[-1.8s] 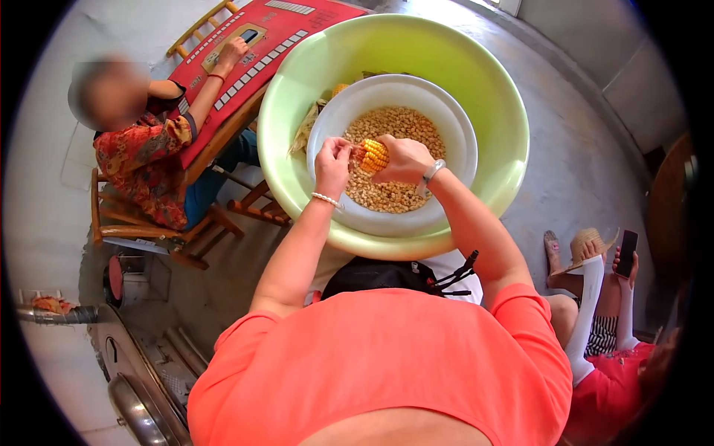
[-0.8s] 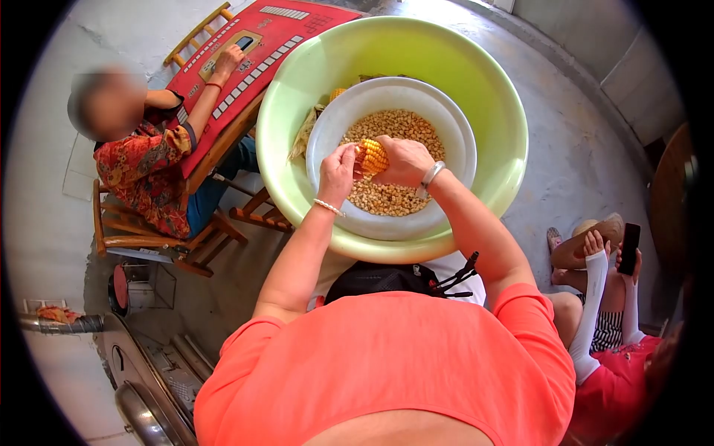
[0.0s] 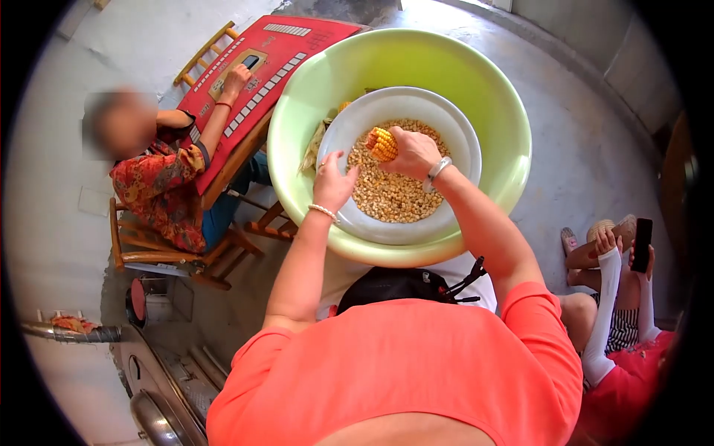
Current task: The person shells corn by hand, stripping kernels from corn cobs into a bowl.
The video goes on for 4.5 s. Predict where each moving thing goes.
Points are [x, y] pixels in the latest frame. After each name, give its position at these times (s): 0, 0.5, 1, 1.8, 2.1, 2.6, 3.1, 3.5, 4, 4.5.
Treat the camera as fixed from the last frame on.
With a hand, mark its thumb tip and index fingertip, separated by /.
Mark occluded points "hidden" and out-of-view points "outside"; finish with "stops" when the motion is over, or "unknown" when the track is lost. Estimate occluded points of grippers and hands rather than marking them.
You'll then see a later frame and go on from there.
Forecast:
yellow corn cob: [383, 144] [384, 142] [383, 146] [379, 150] [379, 151] [373, 172] [373, 178] [374, 177] [376, 176] [378, 183]
left hand: [355, 166]/[337, 152] [328, 156]/[318, 141] [366, 272]/[377, 270] [358, 252]/[367, 248] [360, 246]/[368, 242] [355, 163]/[359, 171] [358, 166]/[369, 179] [355, 166]/[369, 175] [357, 167]/[370, 167] [367, 177]/[368, 172]
right hand: [384, 166]/[394, 142] [384, 166]/[392, 140] [381, 167]/[389, 144] [379, 173]/[385, 148] [381, 173]/[383, 146] [385, 188]/[376, 161] [387, 188]/[378, 169] [385, 194]/[373, 164] [392, 188]/[379, 166] [394, 193]/[386, 177]

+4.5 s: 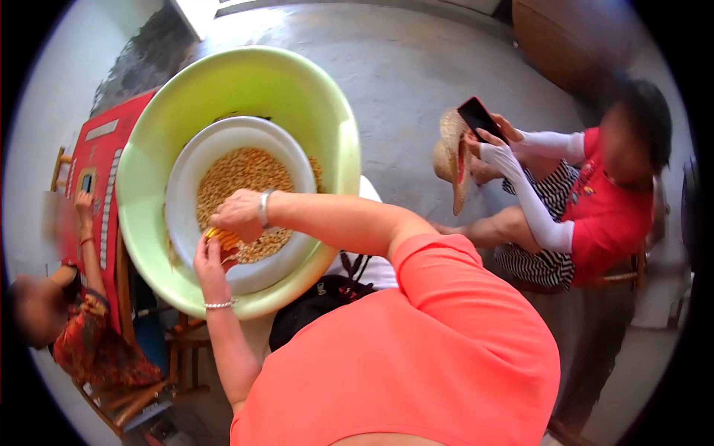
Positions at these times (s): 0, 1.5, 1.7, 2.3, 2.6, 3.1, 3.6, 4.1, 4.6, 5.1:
yellow corn cob: [223, 237] [226, 240] [227, 241] [248, 223] [248, 230] [248, 230] [248, 230] [250, 223] [207, 251] [208, 251]
left hand: [213, 237]/[215, 230] [215, 245]/[209, 239] [215, 247]/[211, 248] [228, 269]/[221, 264] [255, 310]/[254, 305] [227, 355]/[225, 358] [255, 326]/[255, 324] [231, 277]/[233, 276] [204, 264]/[181, 257] [197, 253]/[184, 248]
right hand: [244, 235]/[229, 225] [249, 237]/[227, 228] [249, 239]/[228, 229] [265, 221]/[251, 210] [251, 247]/[241, 243] [361, 208]/[362, 205] [270, 216]/[269, 207] [268, 225]/[257, 211] [221, 270]/[194, 248] [225, 259]/[194, 244]

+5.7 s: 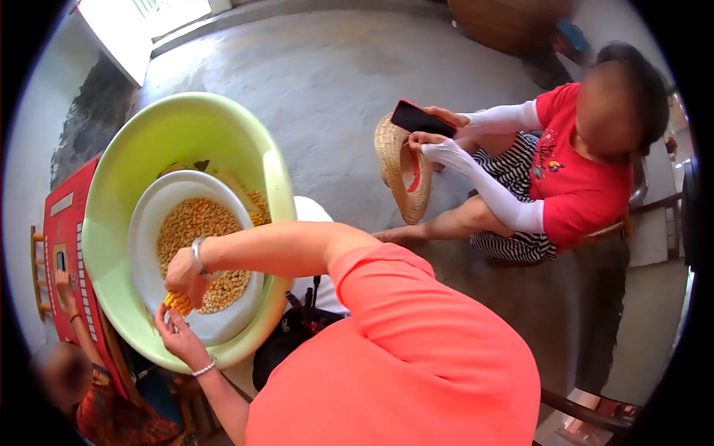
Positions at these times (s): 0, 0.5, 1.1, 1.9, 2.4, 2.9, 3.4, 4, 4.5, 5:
yellow corn cob: [178, 300] [177, 298] [181, 296] [185, 293] [188, 290] [192, 292] [189, 306] [192, 301] stops
left hand: [170, 310]/[165, 305] [173, 315]/[166, 310] [157, 303]/[170, 303] [169, 303]/[178, 297] [180, 307]/[179, 296] [184, 313]/[183, 310] [172, 309]/[182, 308] [177, 312]/[183, 305] stops
right hand: [202, 304]/[187, 291] [202, 304]/[198, 291] [197, 297]/[180, 287] [206, 290]/[189, 283] [207, 286]/[191, 281] [211, 284]/[203, 279] [211, 297]/[193, 295] [209, 294]/[198, 291] [208, 295]/[182, 295] [206, 294]/[185, 295]

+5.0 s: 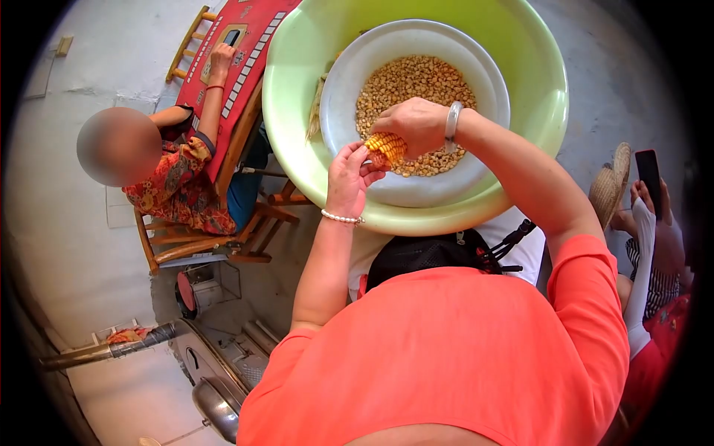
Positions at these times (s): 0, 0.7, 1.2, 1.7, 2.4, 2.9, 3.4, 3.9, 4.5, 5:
left hand: [360, 145]/[367, 143] [366, 139]/[374, 143] [366, 139]/[387, 146] [369, 139]/[370, 139] [359, 146]/[361, 145] [365, 144]/[363, 134] [374, 147]/[365, 130] [374, 147]/[366, 141] [367, 139]/[374, 148] [361, 138]/[372, 145]

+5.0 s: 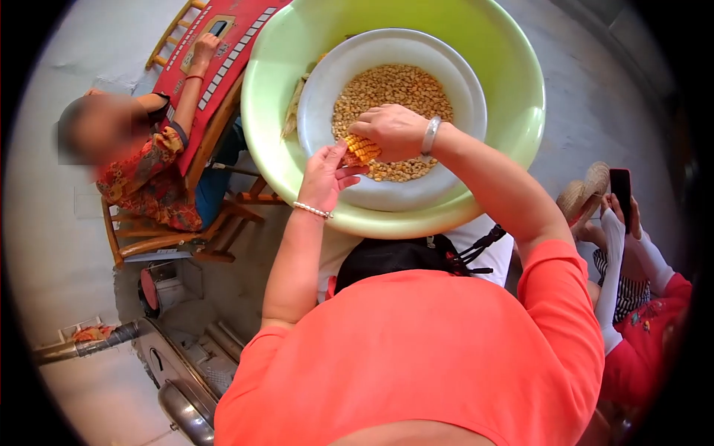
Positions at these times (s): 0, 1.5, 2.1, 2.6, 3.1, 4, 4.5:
left hand: [339, 139]/[349, 147] [342, 148]/[346, 151] [352, 147]/[363, 157] [349, 147]/[362, 150] [346, 145]/[358, 151] [344, 152]/[363, 158] [350, 151]/[362, 150]
right hand: [377, 153]/[355, 134] [387, 157]/[372, 136] [387, 161]/[378, 143] [390, 168]/[373, 140] [393, 160]/[378, 139] [388, 155]/[370, 138] [393, 157]/[380, 138]

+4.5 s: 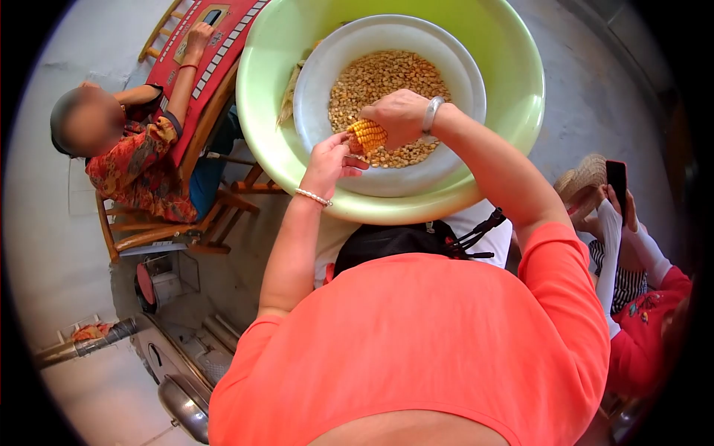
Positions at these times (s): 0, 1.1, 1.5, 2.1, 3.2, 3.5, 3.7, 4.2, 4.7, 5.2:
yellow corn cob: [367, 135] [367, 134] [367, 133] [369, 119] [357, 122] [359, 124] [360, 123] [364, 125] [365, 126] [366, 131]
left hand: [348, 136]/[360, 136] [350, 135]/[358, 136] [346, 137]/[342, 130] [350, 127]/[359, 131] [339, 127]/[337, 120] [335, 125]/[343, 121] [335, 126]/[345, 123] [344, 132]/[346, 125] [340, 128]/[344, 128] [340, 128]/[343, 129]
right hand: [392, 142]/[378, 124] [389, 149]/[377, 126] [381, 150]/[380, 131] [354, 122]/[369, 113] [371, 146]/[352, 117] [373, 146]/[355, 121] [374, 147]/[358, 123] [383, 145]/[359, 114] [389, 144]/[362, 112] [391, 146]/[360, 116]

